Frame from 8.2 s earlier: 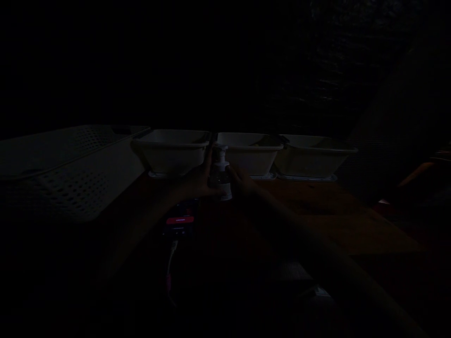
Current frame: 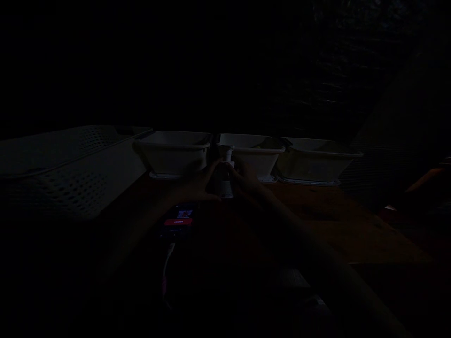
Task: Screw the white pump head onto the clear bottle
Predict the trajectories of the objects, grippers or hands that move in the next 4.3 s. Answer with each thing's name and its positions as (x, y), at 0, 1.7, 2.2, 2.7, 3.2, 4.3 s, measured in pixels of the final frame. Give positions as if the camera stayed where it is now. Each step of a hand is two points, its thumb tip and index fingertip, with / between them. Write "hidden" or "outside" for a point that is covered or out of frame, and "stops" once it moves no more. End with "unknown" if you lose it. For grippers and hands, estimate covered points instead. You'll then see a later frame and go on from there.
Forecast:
left hand: (222, 200)/(223, 158) (225, 193)/(219, 163) (225, 193)/(220, 163) (225, 192)/(220, 162) (225, 193)/(219, 162) (225, 189)/(219, 160)
right hand: (224, 164)/(225, 161) (216, 172)/(210, 171) stops

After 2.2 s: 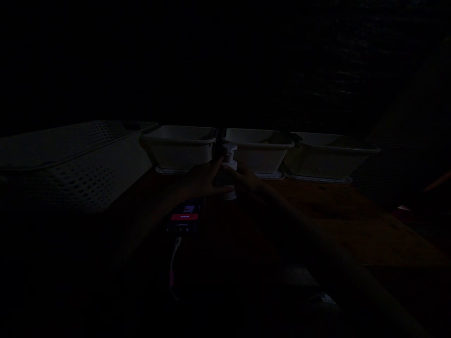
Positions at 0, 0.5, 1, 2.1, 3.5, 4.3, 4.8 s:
left hand: (231, 189)/(226, 158) (231, 188)/(226, 157) (231, 188)/(226, 157) (231, 185)/(225, 155) (229, 191)/(227, 164) (230, 192)/(228, 170) (230, 192)/(228, 163)
right hand: (222, 167)/(216, 165) (223, 166)/(218, 165) (222, 166)/(216, 164) (220, 165)/(215, 163) (225, 162)/(226, 141) (228, 153)/(231, 147) (232, 152)/(227, 151)

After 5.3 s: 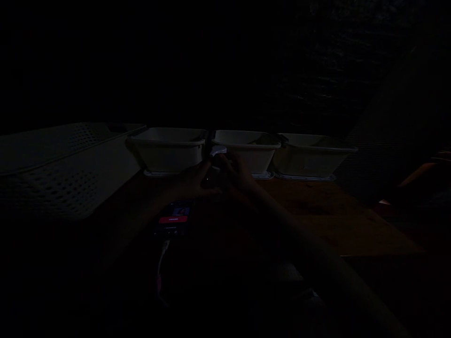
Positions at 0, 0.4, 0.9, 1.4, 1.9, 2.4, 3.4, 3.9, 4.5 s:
clear bottle: (215, 181) (216, 181) (216, 182) (217, 182) (220, 183) stops
left hand: (221, 191)/(217, 166) (219, 189)/(219, 161) (216, 188)/(217, 163) (216, 186)/(218, 164) (214, 186)/(218, 165) (213, 184)/(213, 175) (207, 168)/(220, 156) (206, 169)/(219, 159) (207, 170)/(220, 160)
right hand: (219, 155)/(214, 156) (218, 157)/(217, 152) (213, 167)/(215, 149) (212, 185)/(210, 159) (218, 192)/(210, 171) (216, 176)/(215, 171) (211, 178)/(210, 163) (210, 178)/(211, 165) (210, 177)/(210, 171)

